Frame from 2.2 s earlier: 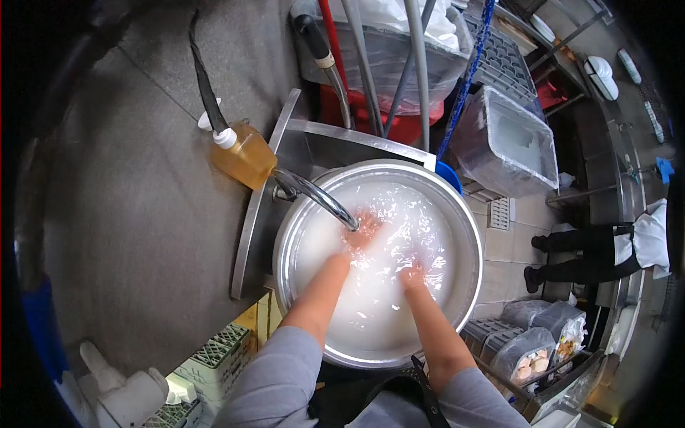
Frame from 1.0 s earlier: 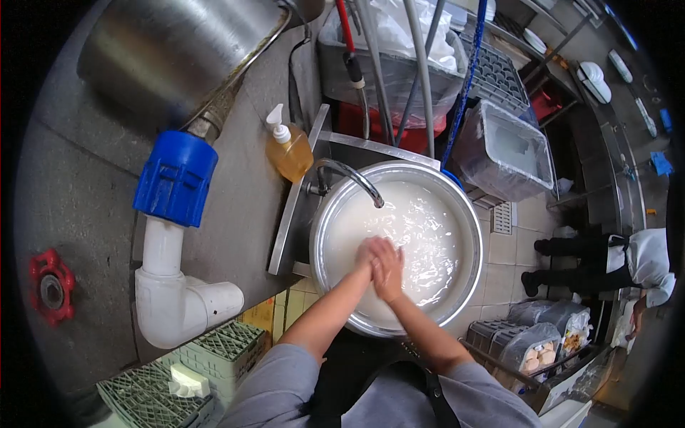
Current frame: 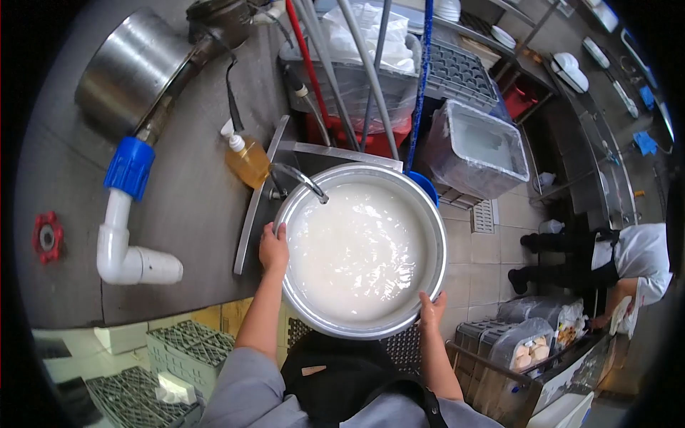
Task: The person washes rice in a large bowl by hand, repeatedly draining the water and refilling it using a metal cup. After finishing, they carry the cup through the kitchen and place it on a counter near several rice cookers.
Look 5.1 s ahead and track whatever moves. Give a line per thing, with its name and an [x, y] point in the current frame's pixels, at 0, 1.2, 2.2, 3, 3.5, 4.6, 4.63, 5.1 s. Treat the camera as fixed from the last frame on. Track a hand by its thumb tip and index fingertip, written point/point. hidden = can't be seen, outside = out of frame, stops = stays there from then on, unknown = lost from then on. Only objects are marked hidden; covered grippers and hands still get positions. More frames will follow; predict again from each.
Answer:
large metal bowl of rice: [360, 251] [394, 299] [388, 289] [388, 287] [386, 286] stops
left hand: [282, 226]/[271, 224] [316, 264]/[317, 247] [305, 253]/[312, 238] stops
right hand: [423, 292]/[432, 287] [455, 348]/[465, 341] [448, 337]/[459, 327] [450, 325]/[457, 319] [450, 323]/[455, 318] [448, 318]/[454, 311] stops

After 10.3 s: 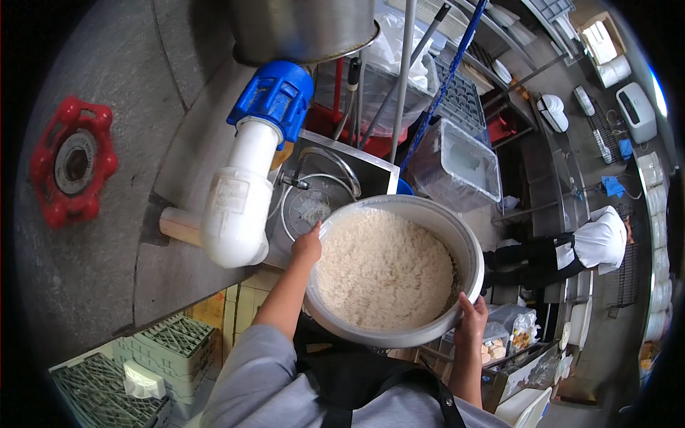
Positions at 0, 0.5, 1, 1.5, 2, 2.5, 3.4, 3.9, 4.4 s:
large metal bowl of rice: [393, 271] [368, 272] [357, 264] stops
stainless steel cup: [305, 29] [305, 29] [305, 29] [305, 29] [305, 29] [323, 17] [349, 161] [340, 164] [342, 165]
curved chrome faucet: [330, 155] [330, 155] [330, 155] [328, 140] [409, 161] [409, 161] [383, 110] [314, 135] [296, 149]
left hand: [315, 238]/[319, 222] [315, 258]/[311, 237] [292, 261]/[278, 243] [292, 258]/[276, 246] [294, 258]/[277, 262] [294, 258]/[276, 263] [370, 122]/[368, 114] [318, 181]/[309, 181] [308, 199]/[295, 199]
right hand: [463, 295]/[465, 289] [424, 311]/[430, 310] [406, 238]/[422, 211] [348, 156]/[351, 128] [393, 116]/[413, 74] [411, 41]/outside [375, 158]/[370, 152] [365, 157]/[359, 152] [365, 156]/[356, 153]

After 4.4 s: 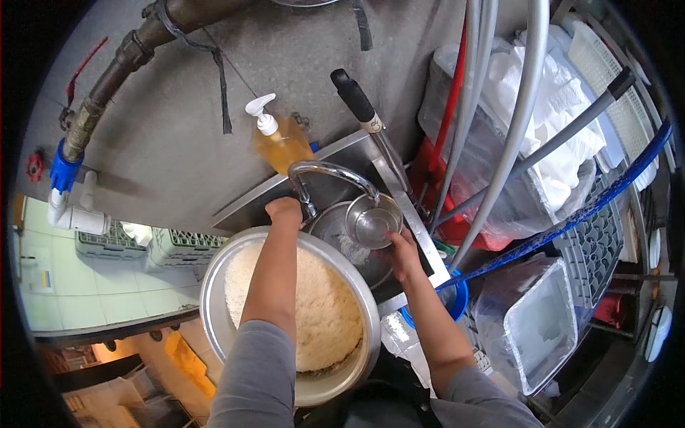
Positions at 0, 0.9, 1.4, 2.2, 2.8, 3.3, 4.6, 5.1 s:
stainless steel cup: [374, 221] [381, 224] [377, 231] [376, 232] [379, 236] [388, 238] stops
curved chrome faucet: [330, 169] [316, 174] [329, 166] stops
left hand: [298, 227]/[291, 216] [343, 202]/[339, 184] [303, 249]/[296, 212] [204, 307]/[199, 306] [205, 305]/[200, 305] [204, 305]/[199, 304] [210, 333]/[206, 335] [209, 335]/[208, 338]
right hand: [386, 234]/[396, 222] [381, 245]/[385, 227] [377, 256]/[382, 247] [385, 259]/[390, 260] [386, 261]/[391, 260] [390, 262]/[396, 265] [401, 262]/[402, 255] [388, 260]/[393, 258]

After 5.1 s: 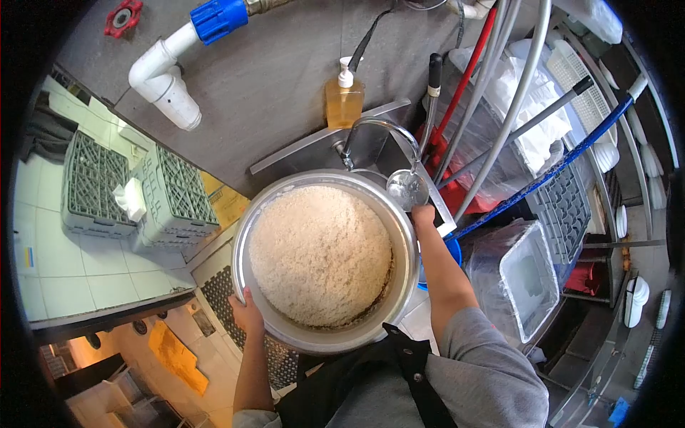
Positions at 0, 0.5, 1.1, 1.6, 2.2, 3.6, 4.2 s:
stainless steel cup: [407, 190] [408, 192] [412, 190] [437, 188] [373, 166] [409, 184] [408, 185]
right hand: [415, 206]/[417, 205] [415, 209]/[420, 209] [417, 206]/[416, 208] [442, 206]/[441, 202] [372, 198]/[381, 179] [415, 203]/[419, 204] [419, 203]/[427, 203]

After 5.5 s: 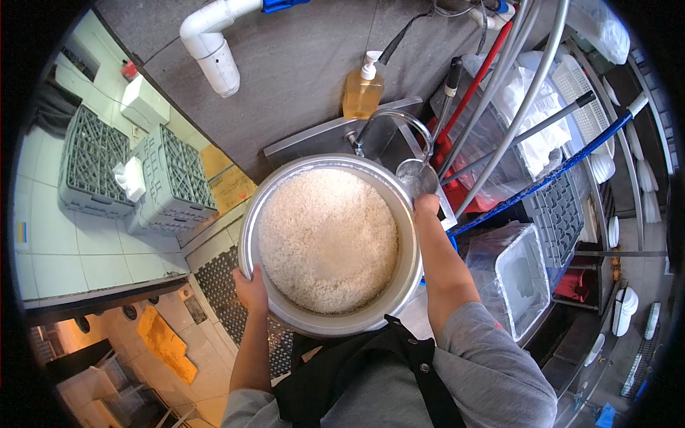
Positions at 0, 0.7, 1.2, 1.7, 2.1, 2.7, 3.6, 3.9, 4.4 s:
stainless steel cup: [416, 179] [416, 179] [416, 180] [416, 179] [415, 180] [415, 179] [436, 178] [472, 161] [434, 129]
right hand: [425, 198]/[427, 198] [425, 197]/[429, 198] [422, 198]/[424, 198] [421, 198]/[422, 197] [419, 198]/[419, 198] [421, 198]/[419, 199] [439, 195]/[437, 190] [472, 187]/[480, 179] [433, 156]/[455, 149]

